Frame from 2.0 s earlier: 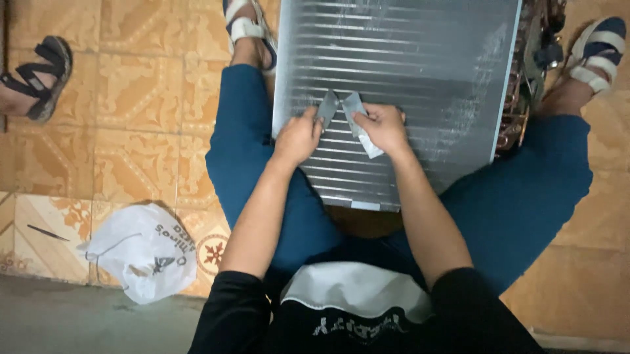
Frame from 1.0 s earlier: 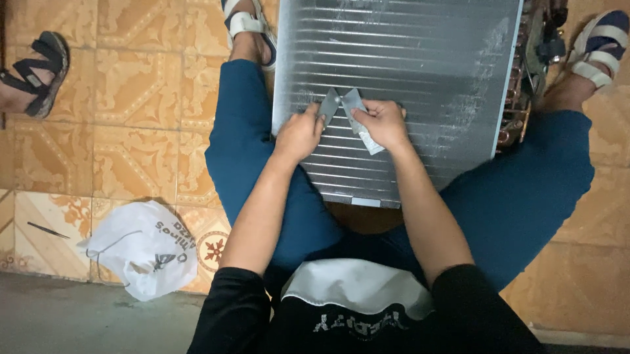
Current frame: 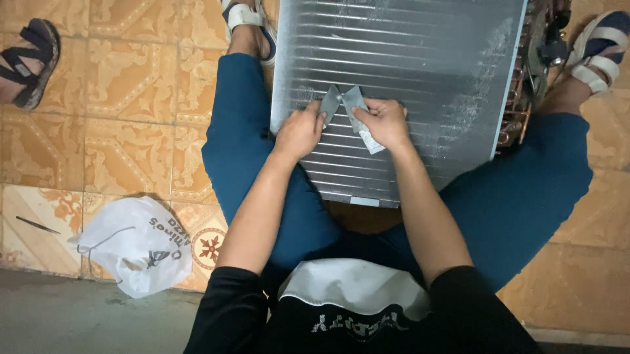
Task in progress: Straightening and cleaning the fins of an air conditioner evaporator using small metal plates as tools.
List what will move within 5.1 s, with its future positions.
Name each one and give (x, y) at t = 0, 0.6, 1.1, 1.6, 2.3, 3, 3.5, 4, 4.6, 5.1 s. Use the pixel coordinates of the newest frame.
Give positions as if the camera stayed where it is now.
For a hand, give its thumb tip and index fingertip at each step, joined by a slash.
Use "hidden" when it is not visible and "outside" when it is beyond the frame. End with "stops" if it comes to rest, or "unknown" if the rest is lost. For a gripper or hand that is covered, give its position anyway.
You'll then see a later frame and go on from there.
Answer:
small gray metal plate: (329, 105) (329, 105) (330, 98) (327, 103) (329, 105) (220, 74) (50, 166) (282, 84) (265, 92) (291, 96)
left hand: (320, 116)/(318, 110) (320, 116)/(317, 109) (321, 110)/(320, 104) (319, 113)/(317, 108) (320, 116)/(318, 109) (247, 84)/(220, 79) (55, 194)/(48, 163) (286, 93)/(287, 89) (254, 93)/(269, 99) (293, 99)/(292, 95)
right hand: (350, 111)/(356, 102) (350, 111)/(358, 101) (354, 104)/(358, 93) (352, 110)/(355, 100) (351, 112)/(355, 102) (353, 107)/(356, 99) (355, 109)/(354, 97) (360, 101)/(363, 93) stops

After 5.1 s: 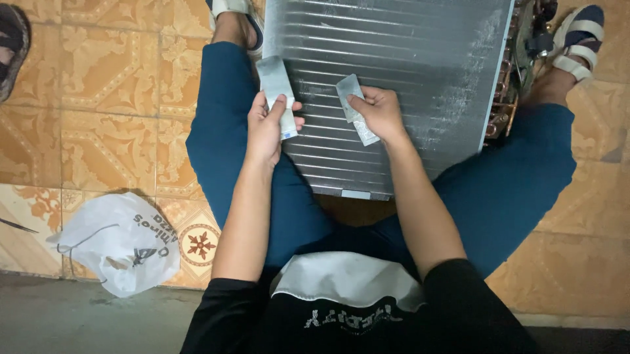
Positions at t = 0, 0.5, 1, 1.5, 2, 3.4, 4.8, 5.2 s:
small gray metal plate: (278, 92) (308, 97) (317, 99) stops
left hand: (281, 96)/(279, 91) (306, 112)/(302, 102) (312, 112)/(308, 101) (316, 113)/(309, 102) stops

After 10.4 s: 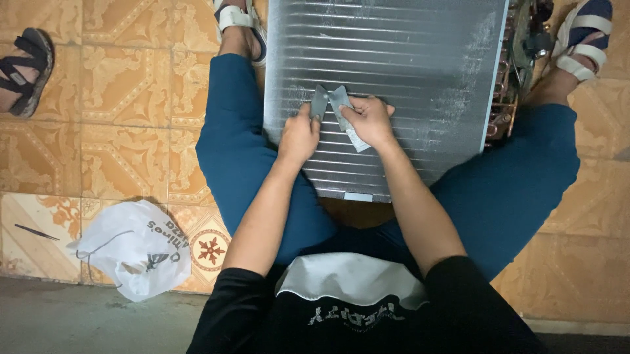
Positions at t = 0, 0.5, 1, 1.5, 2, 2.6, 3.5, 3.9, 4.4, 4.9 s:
small silver metal plate with label: (348, 117) (349, 118) (352, 115) (351, 117) (350, 118) (350, 116) (350, 118) (349, 118) (349, 118) (384, 96)
right hand: (341, 110)/(342, 104) (340, 109)/(341, 102) (346, 108)/(347, 101) (344, 110)/(345, 101) (343, 109)/(343, 102) (344, 107)/(344, 101) (340, 110)/(343, 102) (341, 109)/(342, 102) (341, 109)/(342, 104) (380, 83)/(382, 75)

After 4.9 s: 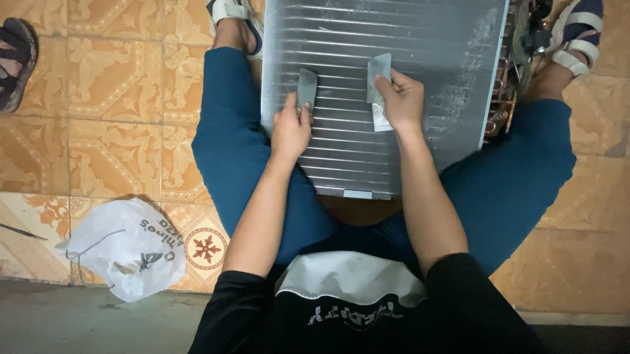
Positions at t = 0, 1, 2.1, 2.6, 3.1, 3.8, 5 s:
small gray metal plate: (306, 92) (329, 104) (325, 104) (329, 108) (329, 110) (329, 112) (431, 134)
small silver metal plate with label: (380, 91) (454, 121) (449, 137) (450, 138) (453, 138) (459, 137) (466, 130)
left hand: (305, 109)/(305, 104) (324, 119)/(322, 109) (321, 117)/(321, 108) (327, 122)/(325, 111) (324, 123)/(323, 114) (326, 125)/(323, 116) (427, 149)/(425, 145)
right hand: (376, 79)/(379, 70) (456, 118)/(462, 115) (440, 135)/(450, 135) (444, 138)/(450, 136) (447, 136)/(453, 134) (451, 135)/(459, 133) (459, 126)/(469, 127)

